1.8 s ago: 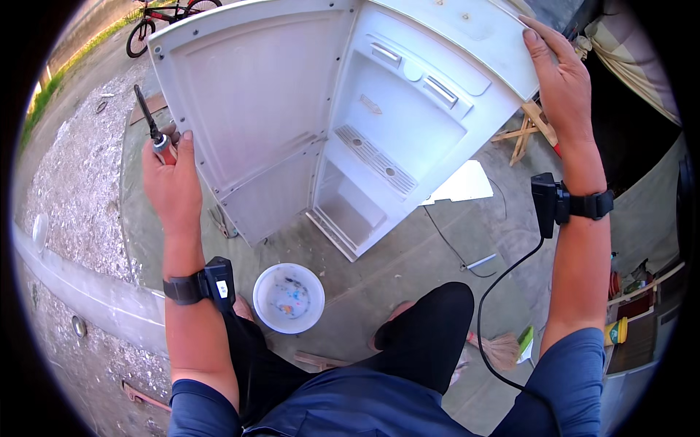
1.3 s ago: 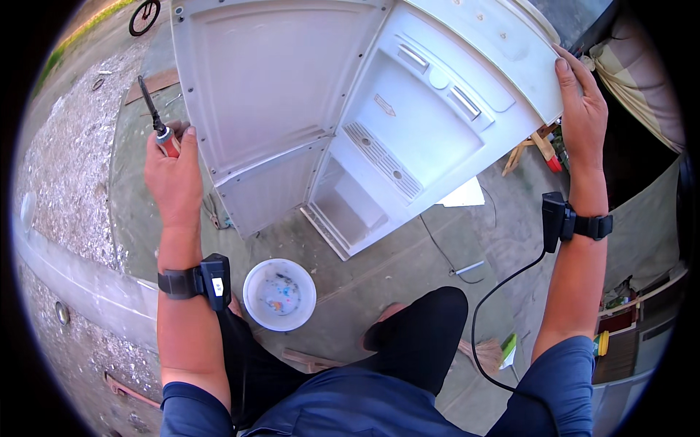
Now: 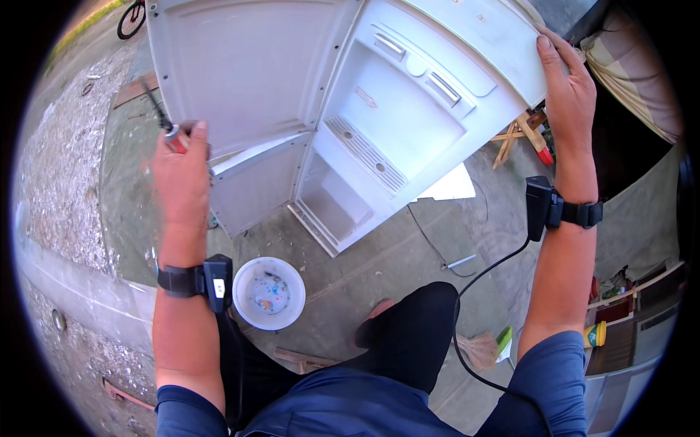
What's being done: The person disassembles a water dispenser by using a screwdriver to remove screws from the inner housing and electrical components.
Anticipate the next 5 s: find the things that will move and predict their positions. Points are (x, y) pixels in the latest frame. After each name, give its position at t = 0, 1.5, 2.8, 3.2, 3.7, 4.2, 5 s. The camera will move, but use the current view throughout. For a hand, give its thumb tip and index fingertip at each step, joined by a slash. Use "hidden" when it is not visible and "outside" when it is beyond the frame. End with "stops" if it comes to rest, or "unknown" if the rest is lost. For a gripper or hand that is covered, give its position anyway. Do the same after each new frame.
red and gray screwdriver: (173, 134) (403, 92) (403, 85) (403, 85) (303, 225) (309, 245) (310, 246)
white water dispenser: (392, 120) (448, 131) (440, 140) (441, 137) (394, 123) stops
left hand: (201, 124)/(194, 126) (435, 91)/(422, 100) (434, 89)/(423, 98) (438, 83)/(424, 104) (325, 218)/(318, 231) (327, 249)/(319, 245) (327, 250)/(319, 246)

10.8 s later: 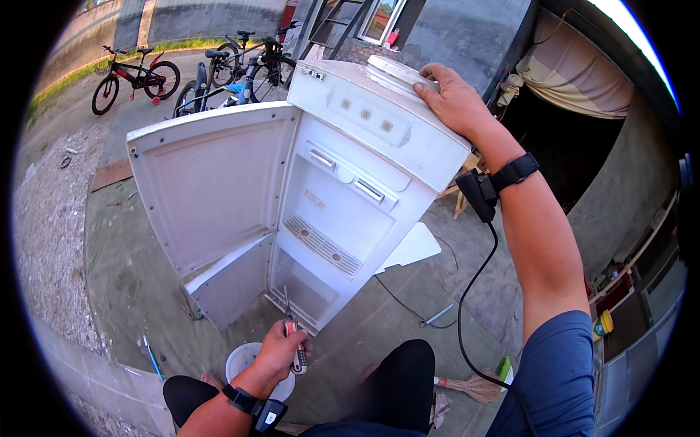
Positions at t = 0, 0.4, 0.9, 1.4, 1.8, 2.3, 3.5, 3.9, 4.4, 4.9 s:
right hand: (418, 85)/(423, 72) (421, 88)/(423, 73) (425, 87)/(424, 74) (429, 90)/(423, 75) (422, 88)/(423, 83) (418, 89)/(424, 81) (421, 85)/(428, 76) (421, 87)/(426, 78) (421, 90)/(411, 69) (420, 90)/(410, 67)

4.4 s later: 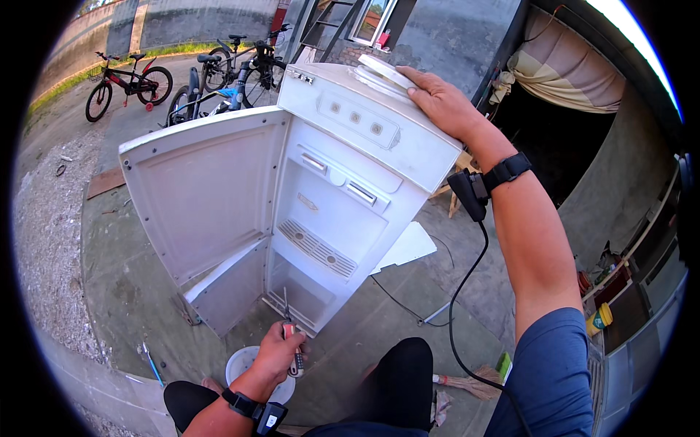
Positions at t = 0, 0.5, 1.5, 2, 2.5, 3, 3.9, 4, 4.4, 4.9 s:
red and gray screwdriver: (289, 331) (287, 330) (290, 322) (286, 324) (277, 331) (278, 331) (150, 268) (148, 264) (145, 260) (146, 267)
round white dispenser top collar: (388, 74) (388, 76) (410, 97) stops
left hand: (302, 333)/(296, 326) (299, 333)/(294, 327) (305, 325)/(297, 321) (302, 325)/(295, 322) (292, 334)/(287, 332) (289, 333)/(283, 327) (170, 259)/(155, 255) (167, 256)/(151, 252) (165, 253)/(149, 249) (162, 255)/(149, 256)
right hand: (412, 91)/(401, 70) (411, 91)/(401, 68) (449, 154)/(452, 125) (456, 139)/(452, 120) (450, 130)/(450, 116) (452, 130)/(451, 116) (455, 128)/(455, 112) stops

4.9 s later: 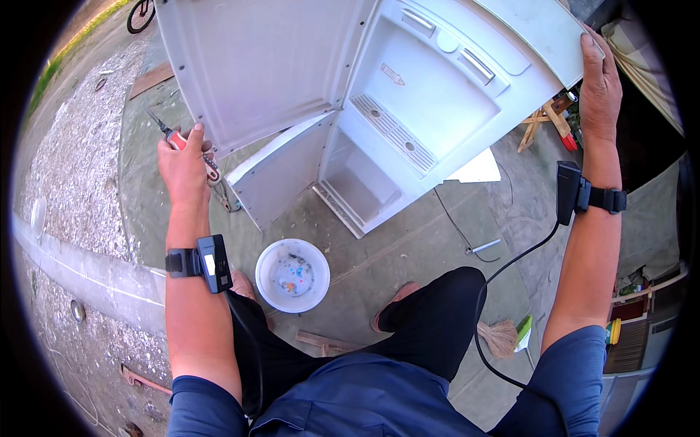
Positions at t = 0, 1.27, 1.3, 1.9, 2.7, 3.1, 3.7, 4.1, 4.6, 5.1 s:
red and gray screwdriver: (177, 141) (185, 150) (185, 150) (185, 150) (187, 152) (188, 153) stops
white water dispenser: (416, 103) (416, 102) (416, 102) (417, 101) (420, 98) (419, 99) (426, 98) stops
left hand: (199, 124)/(184, 128) (206, 137)/(192, 138) (206, 138)/(192, 138) (207, 139)/(193, 138) (207, 141)/(194, 139) stops
right hand: (587, 40)/(582, 26) (586, 40)/(580, 25) (586, 39)/(580, 24) (586, 39)/(579, 25) (581, 40)/(577, 29) (580, 41)/(575, 31) (572, 41)/(574, 31) (572, 41)/(573, 29) unknown

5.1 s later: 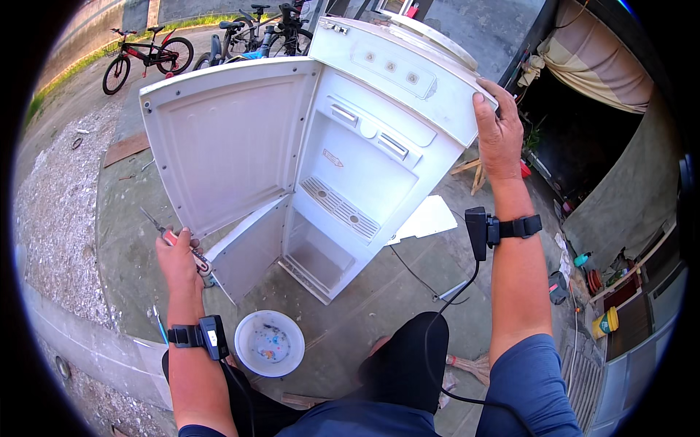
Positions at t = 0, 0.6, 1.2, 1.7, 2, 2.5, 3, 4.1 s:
red and gray screwdriver: (171, 237) (170, 238) (170, 238) (170, 237) (170, 238) (212, 216) (299, 91) (323, 153)
white water dispenser: (357, 178) (357, 178) (357, 178) (356, 177) (357, 178) (369, 180) (398, 191) (396, 207)
left hand: (184, 229)/(173, 226) (184, 229)/(173, 226) (184, 229)/(173, 227) (184, 230)/(173, 227) (184, 229)/(173, 227) (235, 204)/(219, 193) (387, 95)/(299, 54) (389, 69)/(344, 76)
right hand: (475, 98)/(480, 83) (475, 98)/(480, 83) (474, 97)/(480, 83) (475, 97)/(480, 83) (477, 96)/(479, 82) (463, 92)/(471, 78) (393, 58)/(380, 35) (497, 150)/(476, 143)

